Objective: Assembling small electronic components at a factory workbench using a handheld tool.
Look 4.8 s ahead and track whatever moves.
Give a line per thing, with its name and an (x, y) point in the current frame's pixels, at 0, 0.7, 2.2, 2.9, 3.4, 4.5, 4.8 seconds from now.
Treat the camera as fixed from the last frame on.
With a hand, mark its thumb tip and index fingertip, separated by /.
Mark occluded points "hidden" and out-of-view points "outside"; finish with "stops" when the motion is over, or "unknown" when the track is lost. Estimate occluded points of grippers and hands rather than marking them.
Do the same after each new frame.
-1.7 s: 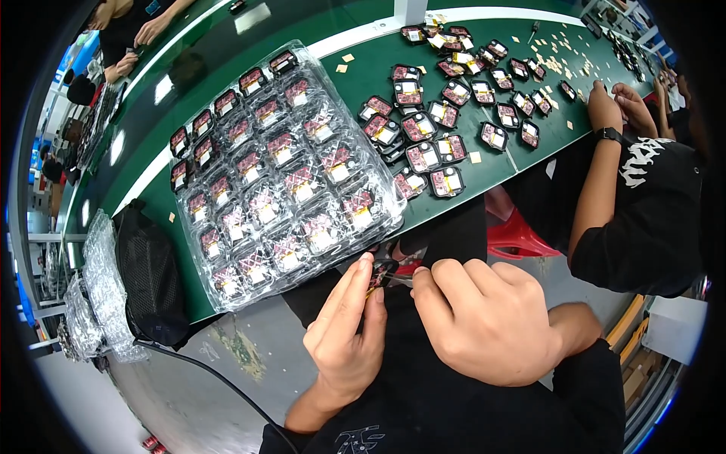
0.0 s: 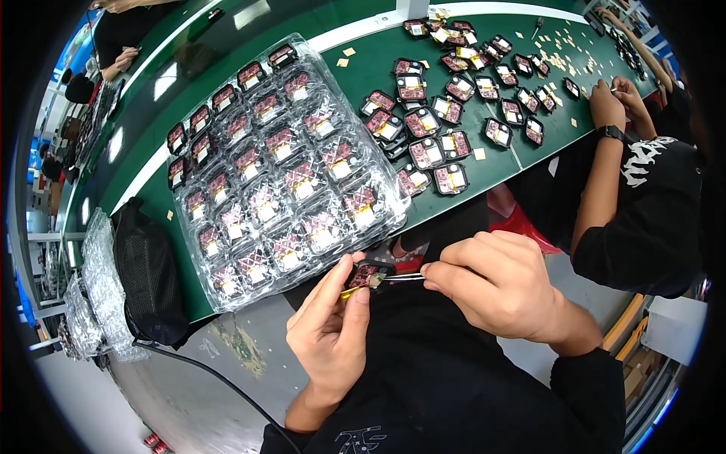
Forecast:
metal tweezers: (404, 277) (400, 294) hidden hidden hidden hidden hidden
black casing with red circuit board: (368, 276) (365, 277) (368, 276) (380, 273) (396, 272) (395, 284) (391, 282)
left hand: (362, 291)/(344, 254) (357, 288)/(338, 252) (354, 294)/(330, 269) (371, 290)/(356, 265) (381, 290)/(377, 270) (396, 293)/(387, 271) (390, 295)/(385, 269)
right hand: (432, 285)/(435, 271) (433, 284)/(430, 277) (410, 300)/(397, 255) (400, 302)/(398, 286) (419, 294)/(417, 267) (404, 293)/(412, 283) (404, 291)/(408, 281)

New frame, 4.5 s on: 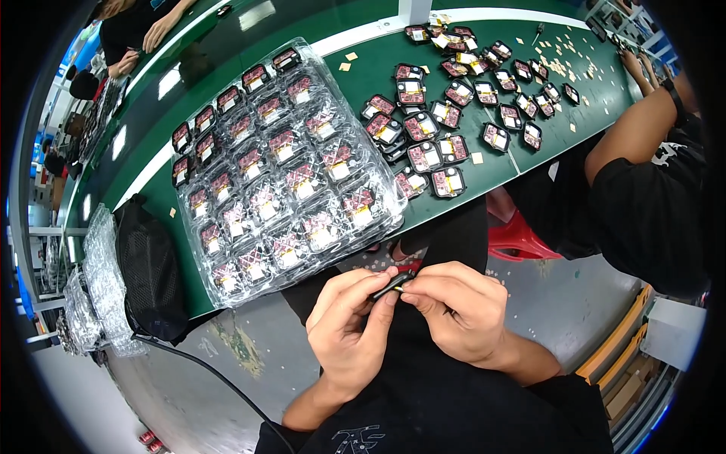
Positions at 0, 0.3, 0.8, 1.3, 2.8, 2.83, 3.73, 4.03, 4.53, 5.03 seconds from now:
metal tweezers: hidden hidden hidden hidden (453, 322) (453, 322) (453, 68) (456, 63) (461, 53) (510, 252)
black casing with red circuit board: (392, 284) (388, 283) (394, 281) (398, 281) (397, 298) (398, 298) (368, 80) stops
left hand: (393, 293)/(384, 271) (387, 295)/(382, 269) (390, 298)/(386, 262) (384, 294)/(383, 255) (395, 301)/(402, 282) (395, 300)/(401, 281) (417, 315)/(388, 258) (420, 314)/(395, 257) (408, 318)/(391, 254) (389, 296)/(388, 236)
right hand: (401, 293)/(409, 283) (401, 291)/(405, 281) (401, 287)/(405, 265) (412, 284)/(405, 260) (415, 309)/(414, 287) (414, 308)/(413, 286) (448, 72)/(459, 71) (451, 78)/(460, 76) (464, 59)/(469, 60) (436, 296)/(414, 288)

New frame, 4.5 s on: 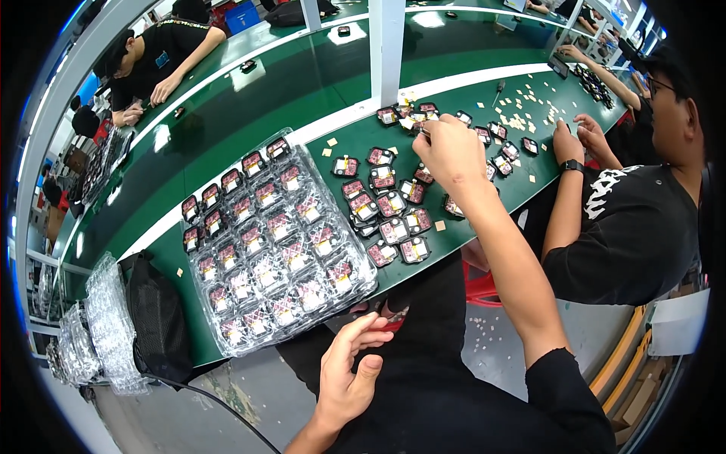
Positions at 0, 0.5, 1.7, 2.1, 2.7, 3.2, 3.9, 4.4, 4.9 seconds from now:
metal tweezers: (423, 132) (464, 301) (388, 323) (386, 326) (390, 317) (385, 320) (381, 324) hidden hidden
black casing with red circuit board: hidden (366, 330) (367, 330) (369, 331) (372, 331) (371, 332) (370, 334) (375, 344) (373, 349)
left hand: (383, 360)/(368, 312) (365, 343)/(365, 297) (374, 349)/(377, 340) (379, 354)/(381, 343) (377, 354)/(380, 344) (375, 353)/(378, 342) (376, 357)/(378, 346) (374, 369)/(378, 360) (369, 373)/(374, 365)
right hand: (425, 137)/(431, 136) (406, 342)/(386, 336) (422, 329)/(410, 317) (424, 333)/(409, 317) (414, 322)/(409, 311) (420, 325)/(409, 314) (420, 331)/(410, 318) (418, 339)/(414, 328) (414, 336)/(421, 329)

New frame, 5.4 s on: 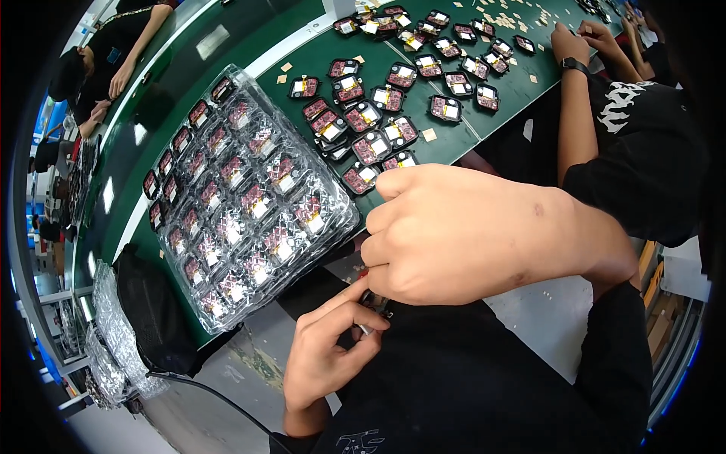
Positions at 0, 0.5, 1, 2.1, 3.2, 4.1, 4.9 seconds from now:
metal tweezers: hidden hidden hidden (405, 254) (392, 292) (396, 264) (307, 74)
black casing with red circuit board: (375, 302) (365, 301) (364, 305) (351, 294) (358, 287) (375, 277) hidden
left hand: (374, 331)/(377, 322) (367, 330)/(369, 322) (370, 332)/(373, 324) (362, 310)/(330, 255) (371, 299)/(355, 254) (377, 301)/(374, 263) (392, 312)/(357, 264)
right hand: (415, 276)/(426, 265) (413, 294)/(419, 280) (412, 294)/(421, 281) (372, 265)/(377, 269) (391, 282)/(374, 276) (377, 280)/(374, 250) (310, 82)/(326, 78)

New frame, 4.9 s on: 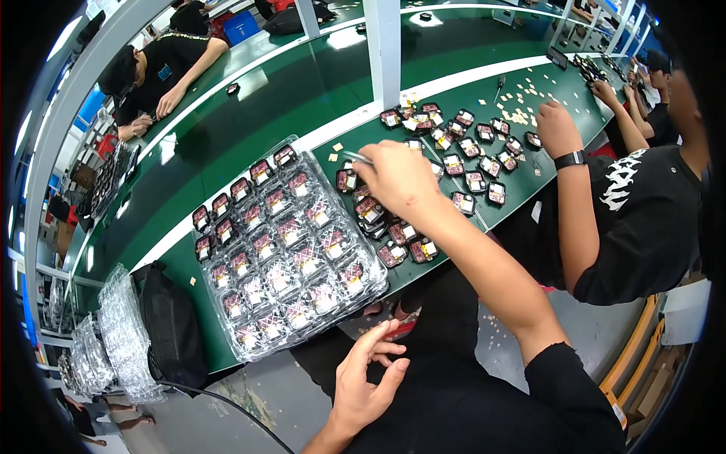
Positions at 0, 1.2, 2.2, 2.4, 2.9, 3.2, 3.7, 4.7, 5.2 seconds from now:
metal tweezers: (357, 157) (412, 253) (418, 348) (400, 314) (399, 319) (393, 325) (394, 324) (395, 336) (394, 330)
black casing with red circuit board: (391, 117) (380, 240) (383, 331) (373, 323) (378, 327) (379, 330) (377, 329) stops
left hand: (404, 360)/(382, 320) (387, 348)/(364, 308) (371, 333)/(368, 320) (363, 325)/(354, 307) (368, 329)/(367, 309) (369, 332)/(368, 311) (367, 333)/(364, 313) stops
right hand: (360, 165)/(372, 162) (394, 266)/(395, 238) (409, 346)/(385, 313) (410, 337)/(401, 306) (433, 326)/(425, 318) (417, 325)/(413, 318) (426, 330)/(419, 324) (416, 335)/(418, 328) (424, 333)/(428, 324)

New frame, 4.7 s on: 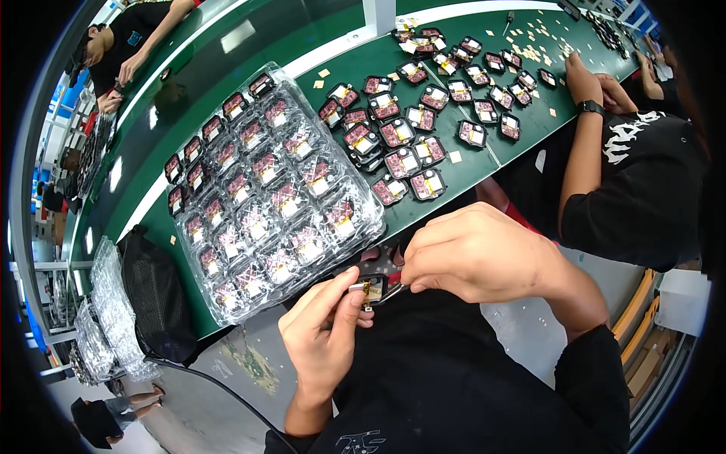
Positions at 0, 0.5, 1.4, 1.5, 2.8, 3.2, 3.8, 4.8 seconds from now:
black casing with red circuit board: (371, 289) (369, 289) (365, 286) (365, 286) (350, 278) (354, 278) (359, 279) (352, 277)
left hand: (357, 291)/(355, 267) (356, 291)/(353, 268) (353, 289)/(346, 266) (352, 288)/(345, 264) (351, 288)/(330, 265) (347, 287)/(331, 262) (355, 290)/(344, 268) (350, 286)/(335, 263)
right hand: (419, 290)/(420, 282) (428, 288)/(433, 276) (423, 296)/(425, 286) (424, 293)/(424, 284) (373, 280)/(376, 266) (382, 276)/(375, 259) (382, 277)/(375, 264) (376, 280)/(376, 268)

